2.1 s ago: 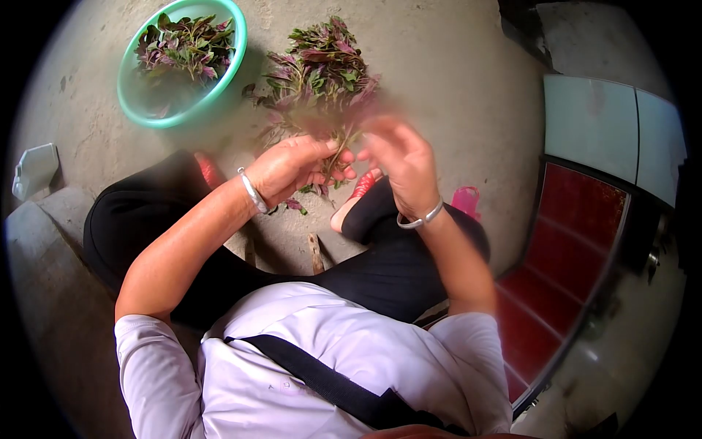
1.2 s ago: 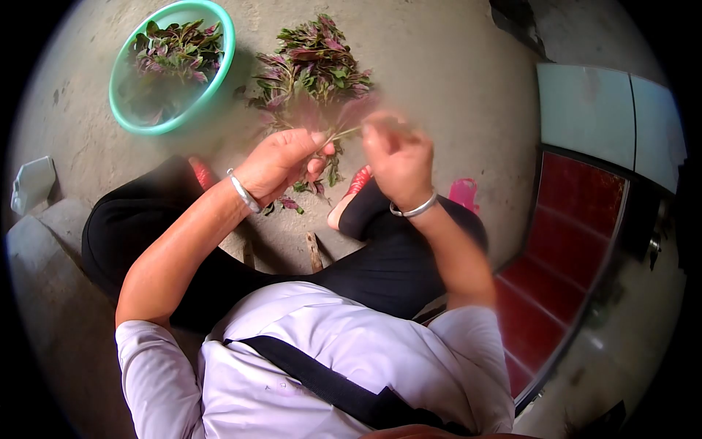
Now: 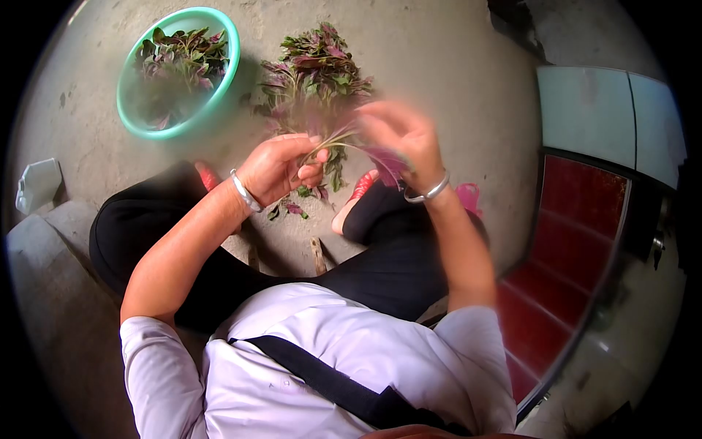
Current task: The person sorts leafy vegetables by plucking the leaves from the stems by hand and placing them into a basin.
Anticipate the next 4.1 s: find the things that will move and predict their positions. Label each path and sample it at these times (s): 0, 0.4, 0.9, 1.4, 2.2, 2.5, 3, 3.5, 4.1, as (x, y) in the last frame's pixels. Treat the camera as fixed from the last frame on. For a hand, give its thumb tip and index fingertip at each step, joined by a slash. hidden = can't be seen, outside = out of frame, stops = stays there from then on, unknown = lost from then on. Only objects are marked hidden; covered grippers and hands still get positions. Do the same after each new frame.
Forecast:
purple-green amaranth sprig: (340, 132) (318, 115) (154, 65) hidden hidden hidden hidden hidden hidden
green and purple amaranth sprig: hidden hidden hidden (297, 110) (318, 96) (337, 94) (347, 90) (334, 99) (330, 100)
left hand: (316, 135)/(324, 152) (282, 109)/(289, 117) (167, 62)/(166, 69) (208, 60)/(223, 56) (262, 97)/(267, 90) (350, 139)/(349, 133) (331, 127)/(336, 117) (341, 127)/(338, 121) (327, 137)/(332, 121)
right hand: (367, 122)/(362, 108) (415, 99)/(409, 98) (322, 196)/(319, 191) (292, 135)/(296, 134) (345, 123)/(342, 124) (356, 134)/(356, 129) (386, 133)/(389, 121) (381, 133)/(383, 122) (369, 137)/(372, 128)

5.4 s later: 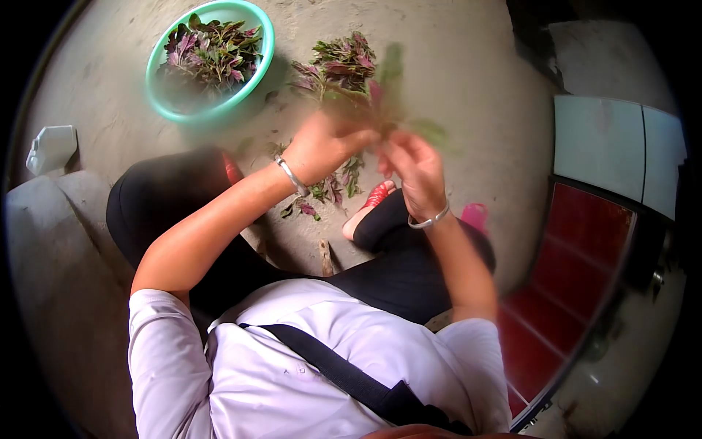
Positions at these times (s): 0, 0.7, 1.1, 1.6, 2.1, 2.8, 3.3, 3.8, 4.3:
green and purple amaranth sprig: (380, 110) (362, 104) (344, 137) (236, 56) hidden hidden hidden hidden hidden
broad-leaved amaranth sprig: hidden hidden hidden hidden (330, 114) (361, 106) (394, 106) (381, 100) (369, 93)
left hand: (375, 137)/(377, 127) (361, 126)/(350, 124) (312, 170)/(310, 168) (237, 56)/(241, 41) (274, 71)/(267, 55) (342, 138)/(336, 136) (332, 113)/(327, 107) (369, 125)/(363, 126) (356, 125)/(346, 115)
right hand: (390, 145)/(384, 138) (386, 144)/(381, 137) (398, 139)/(389, 118) (361, 144)/(355, 142) (320, 142)/(322, 137) (393, 135)/(389, 126) (401, 144)/(396, 130) (399, 137)/(393, 126) (386, 143)/(379, 135)

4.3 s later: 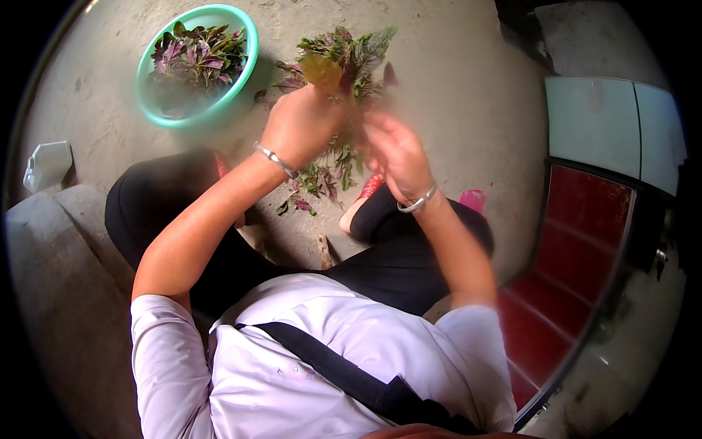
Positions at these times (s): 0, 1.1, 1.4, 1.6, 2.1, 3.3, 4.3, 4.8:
broad-leaved amaranth sprig: (349, 79) (370, 102) (310, 127) (322, 148) (309, 143) (335, 99) hidden hidden
left hand: (338, 111)/(328, 103) (295, 60)/(298, 55) (343, 133)/(341, 137) (341, 139)/(341, 144) (330, 123)/(333, 126) (337, 140)/(342, 132) (232, 66)/(234, 57) (247, 68)/(246, 57)
right hand: (369, 127)/(362, 120) (396, 115)/(383, 107) (360, 138)/(353, 135) (360, 139)/(352, 140) (375, 125)/(364, 129) (363, 123)/(348, 141) (298, 141)/(295, 130) (306, 104)/(307, 103)

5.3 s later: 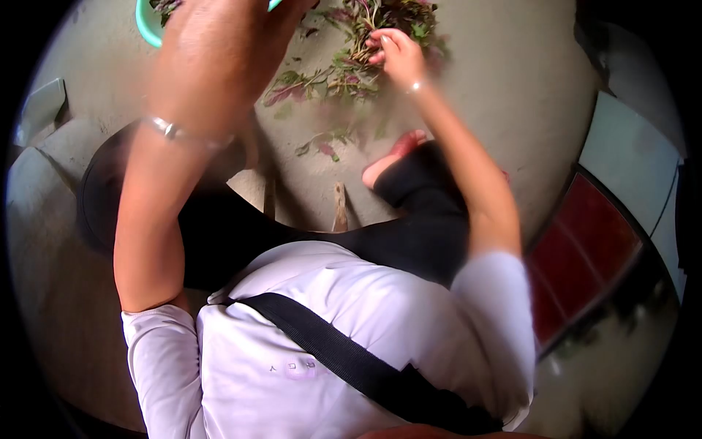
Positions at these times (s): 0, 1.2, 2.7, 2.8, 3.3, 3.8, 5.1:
large green-leaved amaranth sprig: (375, 27) (431, 72) (446, 59) (445, 58) (468, 58) (438, 34) (423, 51)
left hand: (305, 4)/outside (443, 121)/(445, 102) (438, 99)/(447, 85) (437, 100)/(443, 84) (436, 108)/(428, 94) (414, 115)/(448, 99) (396, 120)/(422, 111)
right hand: (383, 37)/(372, 37) (480, 140)/(488, 115) (437, 145)/(430, 134) (440, 141)/(433, 133) (453, 126)/(449, 120) (441, 139)/(439, 130) (439, 135)/(419, 133)

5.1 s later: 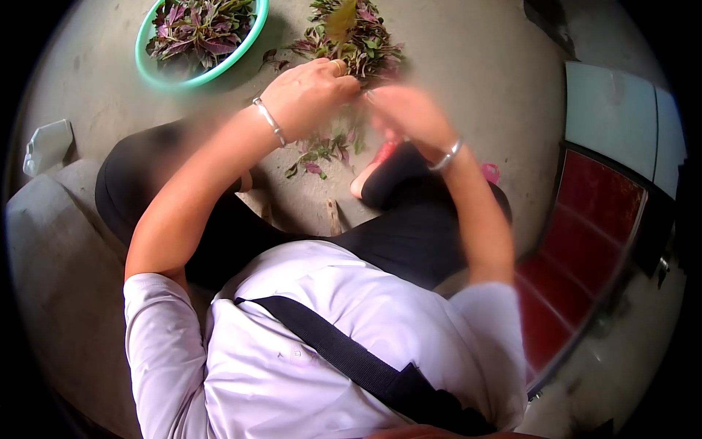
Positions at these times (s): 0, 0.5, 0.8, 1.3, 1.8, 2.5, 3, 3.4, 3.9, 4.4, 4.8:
large purple-leaved amaranth sprig: hidden hidden hidden (358, 21) (401, 17) (416, 37) (399, 41) (400, 49) (406, 51) (422, 54) (410, 63)
left hand: (341, 96)/(358, 83) outside (255, 45)/(262, 23) (268, 63)/(275, 52) (350, 71)/(348, 64) (355, 72)/(357, 54) (286, 11)/(316, 16) (346, 25)/(359, 33) (361, 66)/(378, 40) (375, 73)/(375, 56) (362, 53)/(374, 18)
right hand: (375, 96)/(362, 103) (359, 99)/(357, 104) (370, 32)/(369, 28) (357, 38)/(359, 35) (405, 41)/(398, 48) (412, 56)/(408, 50) (401, 72)/(399, 57) (404, 71)/(402, 59) (416, 64)/(407, 51) (418, 66)/(404, 50) (408, 78)/(392, 59)

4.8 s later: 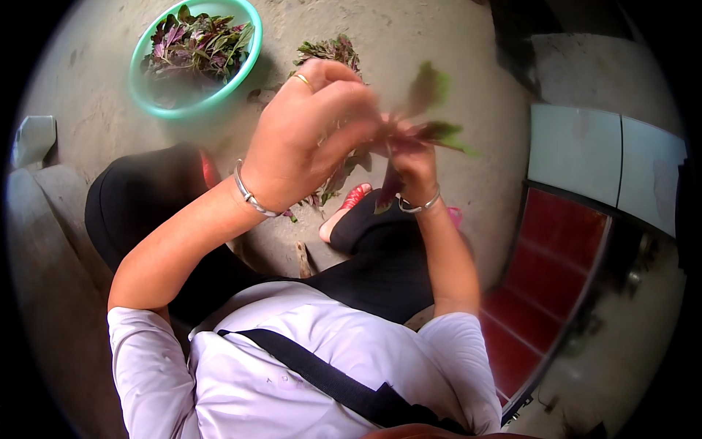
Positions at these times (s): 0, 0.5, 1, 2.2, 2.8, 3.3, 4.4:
large purple-leaved amaranth sprig: (395, 132) (395, 130) (383, 128) (380, 116) (375, 106) (384, 106) (335, 110)
left hand: (359, 125)/(375, 97) (346, 105)/(339, 95) (324, 85)/(347, 60) (305, 77)/(298, 81) (350, 149)/(344, 153) (350, 130)/(346, 140) (323, 96)/(321, 108)
right hand: (390, 141)/(377, 124) (395, 137)/(379, 123) (384, 143)/(365, 125) (393, 132)/(382, 125) (381, 124)/(372, 121) (380, 128)/(372, 124) (395, 113)/(385, 115)

